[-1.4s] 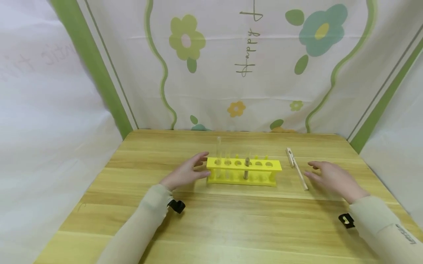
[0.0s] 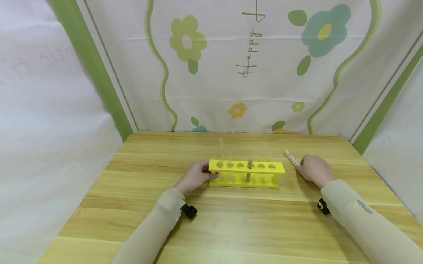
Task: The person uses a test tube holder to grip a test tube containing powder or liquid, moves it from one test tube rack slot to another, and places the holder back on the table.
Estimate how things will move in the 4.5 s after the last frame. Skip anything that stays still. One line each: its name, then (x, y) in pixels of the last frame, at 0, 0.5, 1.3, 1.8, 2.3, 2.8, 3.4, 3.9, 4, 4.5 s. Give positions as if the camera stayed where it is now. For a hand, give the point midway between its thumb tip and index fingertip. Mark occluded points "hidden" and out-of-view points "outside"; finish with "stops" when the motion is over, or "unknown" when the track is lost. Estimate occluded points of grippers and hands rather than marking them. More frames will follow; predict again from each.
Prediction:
wooden test tube holder: (297, 164) (305, 139) (285, 143) (276, 150) (272, 150) (269, 152) (269, 157) (267, 163) stops
right hand: (302, 169) (308, 143) (289, 147) (280, 152) (276, 152) (273, 153) (272, 159) (270, 165) stops

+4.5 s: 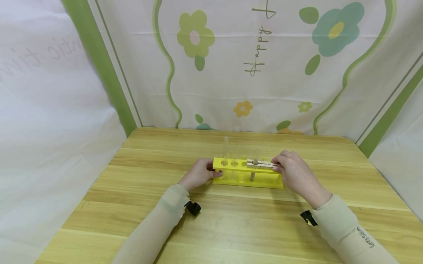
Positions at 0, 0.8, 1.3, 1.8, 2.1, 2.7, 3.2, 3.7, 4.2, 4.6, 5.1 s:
wooden test tube holder: (272, 165) (272, 165) (274, 158) (277, 148) (280, 142) (281, 135) (280, 134) (275, 136) (271, 138) (269, 142) (268, 145)
test tube with brown powder: (255, 163) (255, 162) (256, 157) (258, 148) (260, 142) (261, 136) (259, 135) (254, 137) (251, 139) (250, 141) (249, 145)
right hand: (274, 168) (275, 167) (277, 161) (281, 150) (284, 144) (286, 138) (284, 137) (278, 139) (275, 142) (273, 145) (271, 147)

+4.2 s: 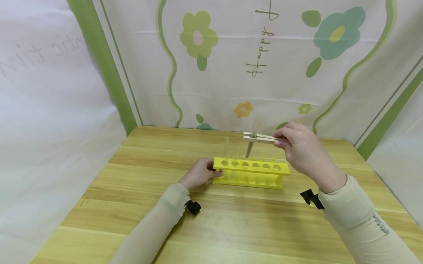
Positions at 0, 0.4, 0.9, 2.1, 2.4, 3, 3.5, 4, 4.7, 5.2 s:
wooden test tube holder: (272, 139) (270, 142) (269, 145) (265, 155) (264, 157) (263, 161) stops
test tube with brown powder: (252, 139) (251, 141) (250, 145) (248, 153) (247, 156) (246, 159) (246, 160) stops
right hand: (276, 142) (273, 145) (272, 147) (268, 156) (267, 159) (266, 163) stops

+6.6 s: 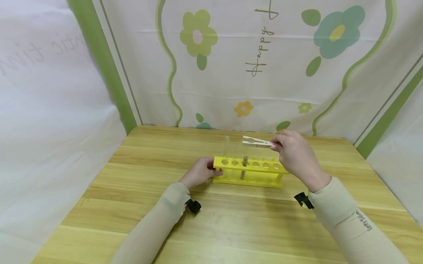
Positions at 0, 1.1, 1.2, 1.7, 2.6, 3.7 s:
wooden test tube holder: (270, 144) (294, 134) (296, 136) (302, 150) (302, 162) (298, 165)
right hand: (273, 145) (296, 139) (298, 141) (304, 155) (304, 168) (301, 168)

